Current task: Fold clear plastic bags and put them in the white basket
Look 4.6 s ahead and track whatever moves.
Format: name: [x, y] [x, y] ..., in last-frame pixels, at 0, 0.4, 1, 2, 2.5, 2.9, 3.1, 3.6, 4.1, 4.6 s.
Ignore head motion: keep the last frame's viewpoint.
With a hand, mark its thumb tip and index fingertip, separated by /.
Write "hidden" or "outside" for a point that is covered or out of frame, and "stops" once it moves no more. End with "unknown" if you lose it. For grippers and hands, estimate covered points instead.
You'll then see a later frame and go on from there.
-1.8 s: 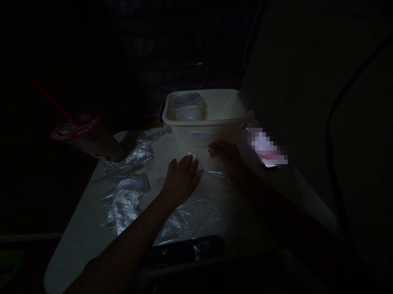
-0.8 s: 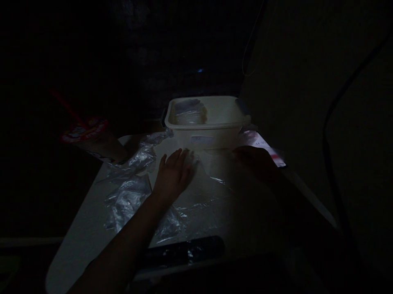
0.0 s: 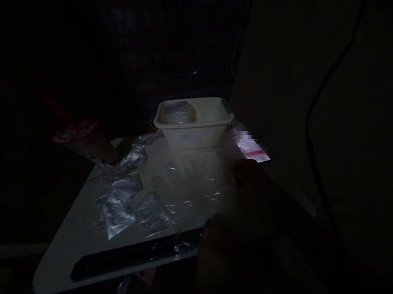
left hand: [248, 256]/[248, 240] [245, 249]/[245, 234] unknown
right hand: [229, 168]/[236, 177] [206, 169]/[214, 183] [197, 171]/[200, 181] [199, 172]/[200, 180] [199, 172]/[200, 181] [202, 173]/[201, 178] [205, 174]/[204, 177] [206, 178]/[205, 182] stops

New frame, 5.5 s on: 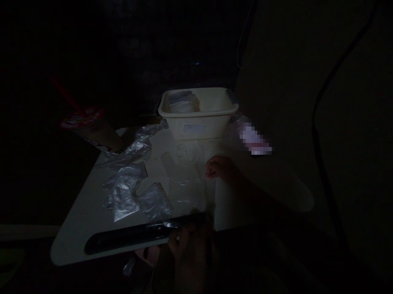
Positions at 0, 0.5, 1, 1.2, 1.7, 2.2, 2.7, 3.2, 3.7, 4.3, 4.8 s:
left hand: [208, 243]/[214, 224] [225, 231]/[226, 203] [227, 234]/[228, 213] [226, 234]/[233, 214] [171, 252]/[179, 243] [182, 199]/[185, 181] [182, 198]/[184, 186] [171, 186]/[175, 172] [176, 189]/[175, 173] [177, 197]/[175, 178] [178, 193]/[179, 173]
right hand: [207, 166]/[207, 169] [217, 162]/[211, 164] [204, 182]/[195, 167] [204, 162]/[197, 153] [162, 158]/[164, 156] [172, 155]/[171, 149] [193, 158]/[188, 161] [195, 167]/[192, 169] [197, 165]/[193, 169] [178, 185]/[173, 168] [188, 173]/[182, 162]

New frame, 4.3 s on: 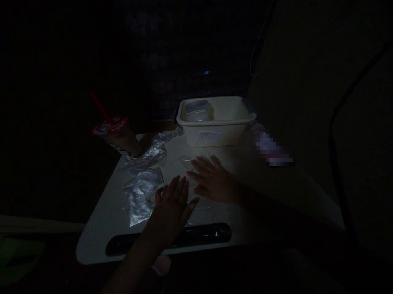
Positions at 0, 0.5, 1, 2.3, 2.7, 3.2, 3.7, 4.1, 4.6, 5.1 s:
clear plastic glove: [208, 193] [208, 192] [207, 193] [211, 193] [211, 194] [212, 206] [214, 211] [212, 209] [212, 202] [211, 194]
left hand: [193, 205]/[190, 185] [194, 201]/[195, 180] [194, 200]/[191, 180] [197, 201]/[197, 182] [185, 219]/[197, 194] [197, 263]/[206, 232] [195, 235]/[205, 219] [189, 222]/[197, 210] [187, 212]/[194, 208] [189, 196]/[192, 198]
right hand: [194, 192]/[188, 174] [204, 181]/[197, 169] [205, 194]/[196, 176] [200, 191]/[194, 175] [230, 206]/[219, 181] [242, 243]/[231, 237] [242, 238]/[229, 226] [247, 229]/[233, 222] [239, 197]/[228, 199] [236, 192]/[231, 180]

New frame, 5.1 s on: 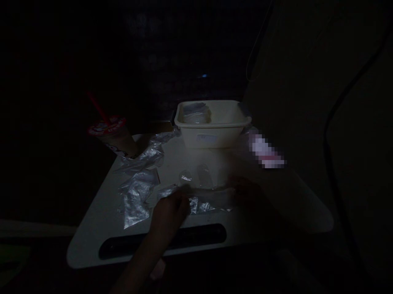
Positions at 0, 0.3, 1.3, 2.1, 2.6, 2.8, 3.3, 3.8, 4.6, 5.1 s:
left hand: [185, 198]/[188, 200] [185, 194]/[187, 191] [186, 193]/[185, 193] [192, 213]/[195, 195] [192, 215]/[198, 206] [193, 216]/[199, 213] [190, 202]/[193, 192] [207, 208]/[200, 185] [211, 208]/[198, 184] [211, 208]/[197, 184]
right hand: [232, 193]/[227, 181] [231, 190]/[227, 181] [233, 197]/[229, 182] [236, 196]/[231, 185] [225, 179]/[224, 170] [224, 176]/[221, 166] [231, 176]/[227, 167] [216, 200]/[212, 181] [214, 200]/[212, 180] [221, 195]/[218, 177]

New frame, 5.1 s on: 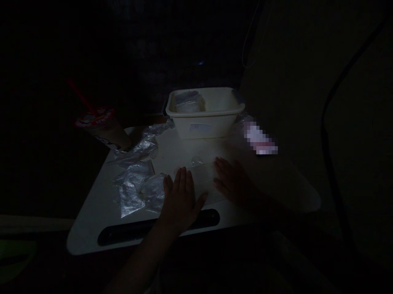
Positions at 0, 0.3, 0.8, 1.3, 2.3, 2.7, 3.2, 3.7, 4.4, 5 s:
left hand: [205, 195]/[191, 173] [205, 196]/[205, 176] [213, 203]/[220, 198] [211, 196]/[217, 196] [191, 173]/[193, 171] [191, 172]/[193, 166] [190, 173]/[193, 166] [189, 170]/[192, 167] [184, 172]/[186, 166] [184, 176]/[186, 174]
right hand: [215, 183]/[212, 166] [221, 176]/[217, 160] [222, 175]/[217, 160] [237, 155]/[224, 151] [213, 167]/[206, 168] [215, 163]/[209, 166] [213, 164]/[210, 168] [216, 165]/[212, 170] [221, 165]/[215, 163] [220, 168]/[219, 170]

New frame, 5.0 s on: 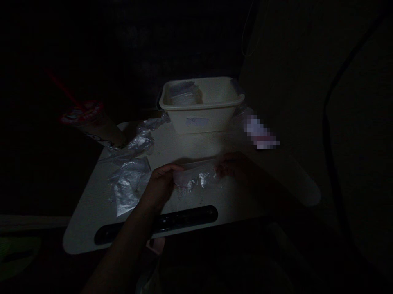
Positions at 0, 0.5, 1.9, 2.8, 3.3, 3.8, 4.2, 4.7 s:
clear plastic glove: [198, 175] [198, 171] [197, 173] [194, 173] [197, 174] [197, 172] [191, 164] [190, 148]
left hand: [180, 173]/[182, 171] [178, 164]/[179, 155] [189, 180]/[187, 163] [190, 179]/[187, 163] [189, 180]/[187, 163] [192, 181]/[189, 162] [192, 163]/[189, 166] [194, 151]/[194, 148]
right hand: [217, 164]/[217, 166] [218, 158]/[214, 156] [225, 154]/[217, 150] [195, 184]/[200, 163] [218, 171]/[219, 160] [204, 159]/[205, 161] [196, 146]/[194, 146] [196, 150]/[202, 155]

